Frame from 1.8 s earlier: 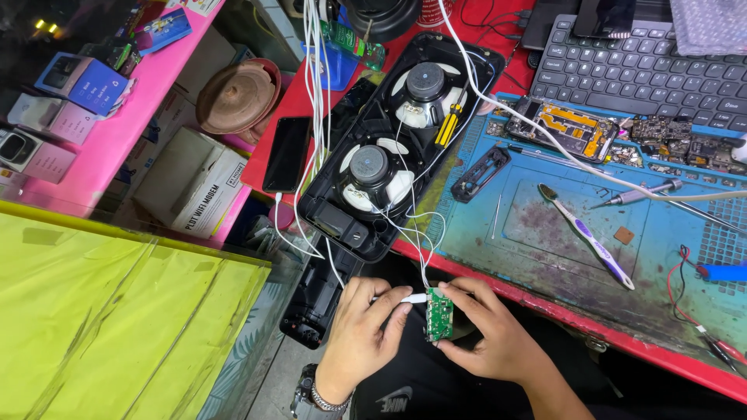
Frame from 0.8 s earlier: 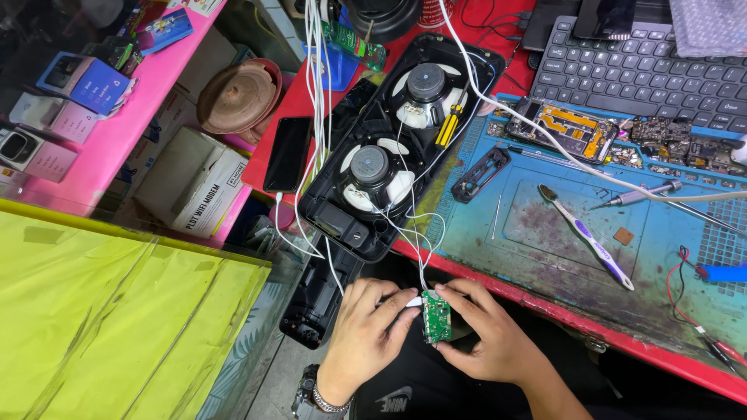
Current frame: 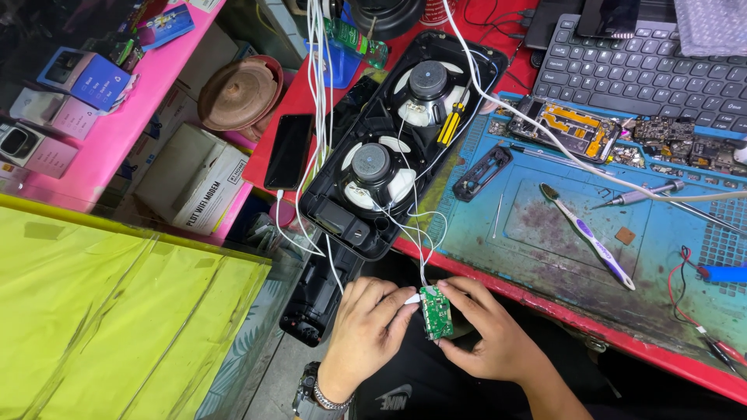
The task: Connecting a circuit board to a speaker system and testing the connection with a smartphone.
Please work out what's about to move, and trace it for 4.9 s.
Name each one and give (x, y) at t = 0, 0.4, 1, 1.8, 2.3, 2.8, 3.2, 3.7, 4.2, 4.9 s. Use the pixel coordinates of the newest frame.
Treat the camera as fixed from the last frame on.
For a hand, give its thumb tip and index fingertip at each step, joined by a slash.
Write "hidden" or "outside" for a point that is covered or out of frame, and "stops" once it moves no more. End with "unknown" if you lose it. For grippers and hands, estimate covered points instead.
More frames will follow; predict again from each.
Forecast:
small green circuit board: (437, 313) (435, 295) (440, 299) (437, 297) (437, 296) (437, 297) (438, 297) (438, 297) (413, 281) (358, 238)
white USB power cable: (413, 300) (405, 292) (410, 297) (406, 295) (407, 295) (407, 296) (407, 296) (406, 296) (377, 283) (340, 256)
left hand: (415, 307)/(414, 290) (409, 298)/(404, 283) (415, 302)/(412, 290) (413, 301)/(409, 286) (413, 301)/(409, 286) (412, 301)/(410, 287) (413, 300)/(410, 287) (413, 301)/(410, 287) (387, 286)/(381, 273) (353, 256)/(356, 273)
right hand: (439, 340)/(439, 283) (436, 334)/(442, 280) (440, 330)/(450, 290) (432, 329)/(450, 281) (436, 324)/(451, 285) (436, 324)/(450, 286) (436, 325)/(451, 285) (436, 325)/(451, 285) (434, 336)/(459, 263) (442, 322)/(458, 261)

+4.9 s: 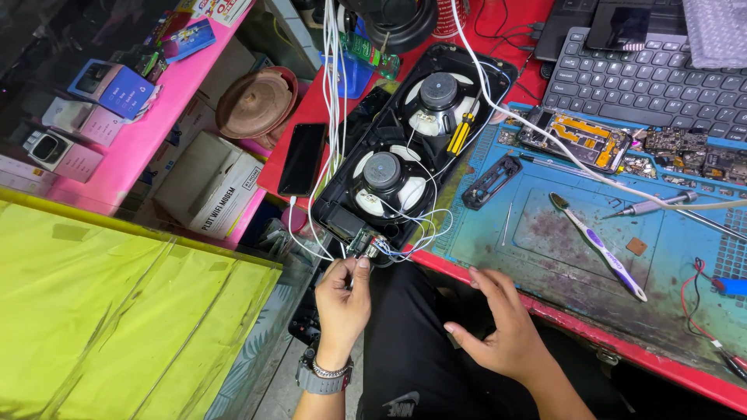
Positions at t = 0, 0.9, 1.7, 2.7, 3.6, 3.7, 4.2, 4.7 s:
small green circuit board: (369, 244) (373, 248) (418, 278) (445, 274) (472, 251) (471, 253) (472, 256) (484, 223)
white USB power cable: (350, 261) (355, 267) (389, 282) (418, 285) (448, 261) (447, 263) (448, 264) (462, 236)
left hand: (363, 261)/(366, 279) (369, 265)/(373, 279) (395, 282)/(395, 276) (422, 291)/(421, 280) (451, 268)/(446, 258) (452, 269)/(444, 259) (452, 269)/(448, 262) (465, 245)/(459, 235)
right hand: (451, 329)/(467, 269) (451, 329)/(461, 277) (450, 322)/(460, 280) (463, 301)/(475, 269) (494, 288)/(521, 252) (497, 287)/(524, 251) (494, 286)/(504, 257) (495, 256)/(506, 231)

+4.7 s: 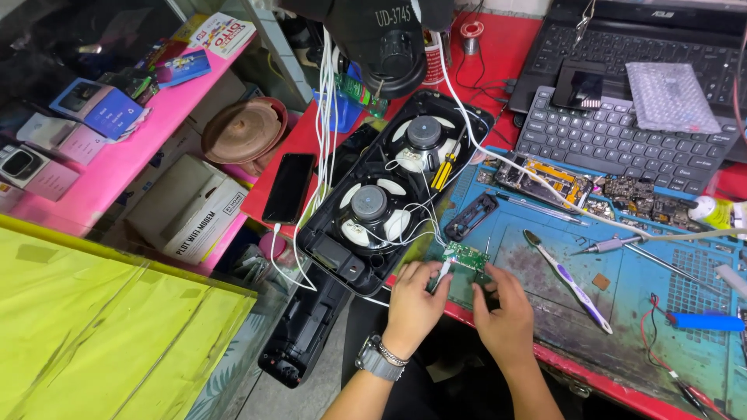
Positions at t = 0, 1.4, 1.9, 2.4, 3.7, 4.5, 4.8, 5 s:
white USB power cable: (445, 268) (392, 324) stops
black smartphone with white charging lead: (288, 188) (213, 243) (314, 333) (436, 343) (443, 331) stops
left hand: (448, 277)/(443, 267) (209, 218)/(206, 233) (263, 331)/(304, 324) (401, 328)/(418, 315) (419, 349)/(428, 332) (427, 358)/(433, 335) (426, 351)/(429, 338) (424, 350)/(426, 340)
right hand: (475, 288)/(485, 265) (473, 292)/(481, 270) (477, 300)/(484, 279) (470, 334)/(421, 327) (450, 378)/(440, 318) (445, 360)/(440, 319) (449, 388)/(444, 321) (454, 378)/(437, 327)

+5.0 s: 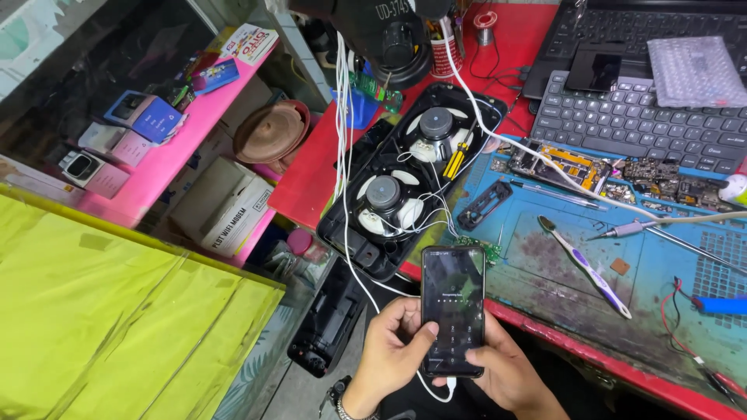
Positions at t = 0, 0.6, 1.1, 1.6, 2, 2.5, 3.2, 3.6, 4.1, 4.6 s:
black smartphone with white charging lead: (453, 310) (444, 322) (435, 327) (442, 321) (444, 321) (444, 320) (445, 319) (442, 321) stops
left hand: (433, 324)/(435, 314) (414, 313)/(401, 270) (417, 320)/(406, 271) (419, 328)/(398, 285) (435, 338)/(418, 287) (449, 350)/(442, 312) (444, 342)/(429, 293) stops
right hand: (464, 352)/(448, 304) (462, 374)/(442, 305) (455, 373)/(434, 309) (460, 370)/(439, 307) (462, 371)/(441, 305) (462, 372)/(443, 303) (460, 368)/(444, 301) (460, 373)/(444, 302) stops

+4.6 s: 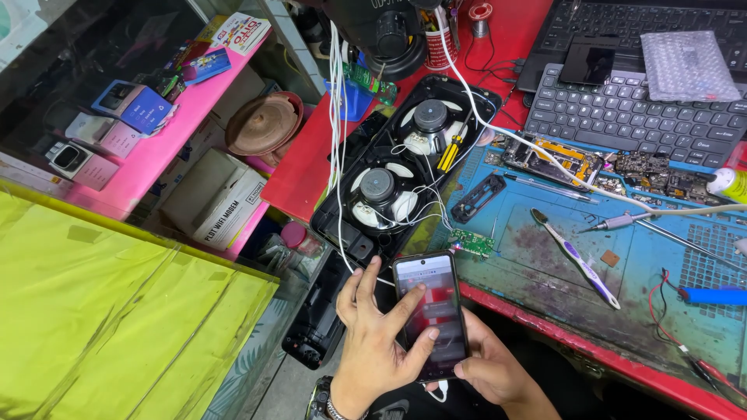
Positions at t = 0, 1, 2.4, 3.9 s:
black smartphone with white charging lead: (432, 315) (442, 313) (449, 311) (455, 308)
left hand: (435, 331)/(425, 290) (435, 354)/(409, 284) (418, 331)/(418, 309) (420, 333)/(418, 285)
right hand: (451, 370)/(431, 300) (456, 366)/(438, 299) (466, 362)/(449, 294) (469, 361)/(456, 292)

